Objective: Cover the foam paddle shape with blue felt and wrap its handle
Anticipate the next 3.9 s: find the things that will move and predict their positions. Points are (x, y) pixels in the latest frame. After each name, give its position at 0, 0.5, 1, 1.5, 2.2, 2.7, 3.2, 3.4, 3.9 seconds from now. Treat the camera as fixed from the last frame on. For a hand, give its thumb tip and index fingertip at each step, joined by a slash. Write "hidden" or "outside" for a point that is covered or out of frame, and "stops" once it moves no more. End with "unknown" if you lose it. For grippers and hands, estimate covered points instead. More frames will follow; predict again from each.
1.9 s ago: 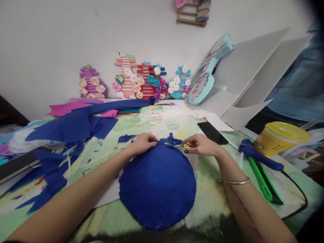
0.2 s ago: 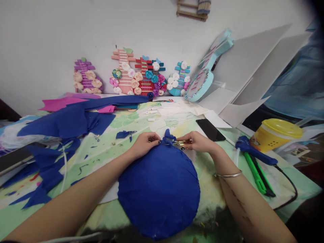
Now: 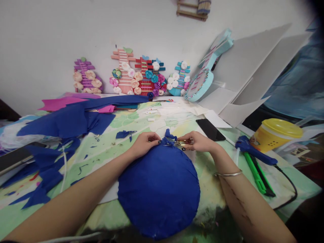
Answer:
blue felt-covered foam paddle: (159, 190) (159, 191) (160, 191) (160, 191) (159, 191) (160, 192) (161, 195) (162, 196) (162, 198)

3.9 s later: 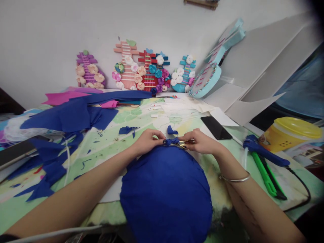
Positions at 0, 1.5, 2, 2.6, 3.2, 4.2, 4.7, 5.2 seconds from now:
blue felt-covered foam paddle: (166, 196) (166, 197) (164, 189) (164, 186) (166, 188) (166, 191) (167, 193) (168, 194)
ragged blue felt trimming: (172, 142) (166, 142) (167, 139) (169, 134) (170, 136) stops
left hand: (166, 142)/(166, 143) (152, 151)/(152, 152) (156, 141)/(155, 144) (159, 136)/(157, 139) (163, 138)/(160, 141) (163, 137)/(160, 141) (166, 141)/(164, 143) (166, 143)/(164, 141)

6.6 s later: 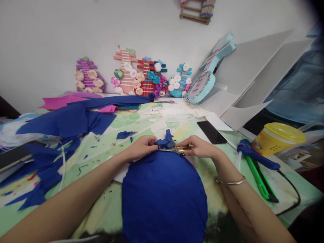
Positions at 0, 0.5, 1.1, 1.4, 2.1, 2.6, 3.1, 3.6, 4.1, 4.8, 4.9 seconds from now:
blue felt-covered foam paddle: (165, 200) (165, 200) (165, 200) (164, 201) (166, 201) (167, 201) (167, 202) (167, 203) (167, 203) (162, 195) (157, 198)
small gold scissors: (177, 150) (176, 151) (178, 149) (178, 148) (176, 149) (177, 148) (176, 148) (179, 146) (180, 150) (182, 145) (180, 147)
left hand: (161, 148)/(158, 150) (160, 148)/(157, 150) (161, 148)/(157, 150) (159, 153)/(153, 152) (157, 148)/(155, 151) (160, 147)/(158, 149) (160, 148)/(158, 151) (158, 168)/(150, 158) (152, 152)/(150, 153) (152, 142)/(152, 143) (153, 144)/(152, 145)
right hand: (183, 154)/(173, 152) (182, 154)/(173, 152) (183, 152)/(175, 150) (185, 151)/(176, 149) (183, 154)/(173, 148) (184, 151)/(174, 145) (184, 150)/(174, 146) (184, 151)/(175, 148) (188, 154)/(177, 151) (189, 150)/(180, 146) (187, 152)/(178, 147)

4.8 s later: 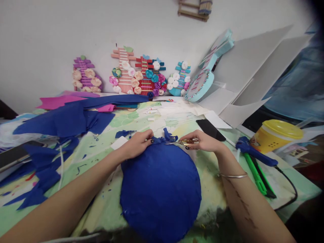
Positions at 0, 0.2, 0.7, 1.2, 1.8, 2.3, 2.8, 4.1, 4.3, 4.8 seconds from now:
blue felt-covered foam paddle: (161, 192) (157, 196) (152, 199) (152, 198) (152, 197) (152, 198) (152, 197) (152, 194) (152, 194) (154, 194)
small gold scissors: (181, 143) (179, 145) (178, 146) (175, 146) (175, 147) (175, 148) (176, 148) (174, 147) (175, 146) (172, 148)
right hand: (188, 148)/(179, 144) (186, 150)/(177, 145) (184, 151)/(174, 147) (181, 150)/(171, 144) (181, 151)/(172, 146) (183, 151)/(172, 146) (182, 153)/(174, 147) (179, 150)/(171, 146) (179, 152)/(172, 145) (175, 154)/(168, 148)

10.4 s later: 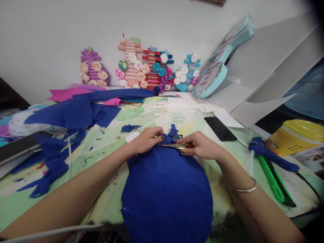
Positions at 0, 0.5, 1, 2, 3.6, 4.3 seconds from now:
blue felt-covered foam paddle: (168, 197) (168, 198) (169, 198) (162, 191) (148, 184) (148, 184)
small gold scissors: (177, 146) (176, 146) (176, 147) (193, 128) (195, 127) (192, 128)
ragged blue felt trimming: (171, 136) (171, 136) (172, 136) (179, 134) (150, 117) (150, 117)
small flat blue felt scrap: (129, 128) (129, 128) (129, 128) (129, 128) (129, 128) (117, 119)
left hand: (163, 139)/(161, 140) (164, 139)/(162, 141) (165, 140)/(164, 141) (165, 141)/(160, 142) (134, 114)/(138, 106) (120, 126)/(126, 123)
right hand: (182, 152)/(175, 149) (181, 152)/(175, 148) (181, 152)/(173, 151) (191, 133)/(190, 131) (196, 131)/(194, 125) (194, 132)/(192, 126)

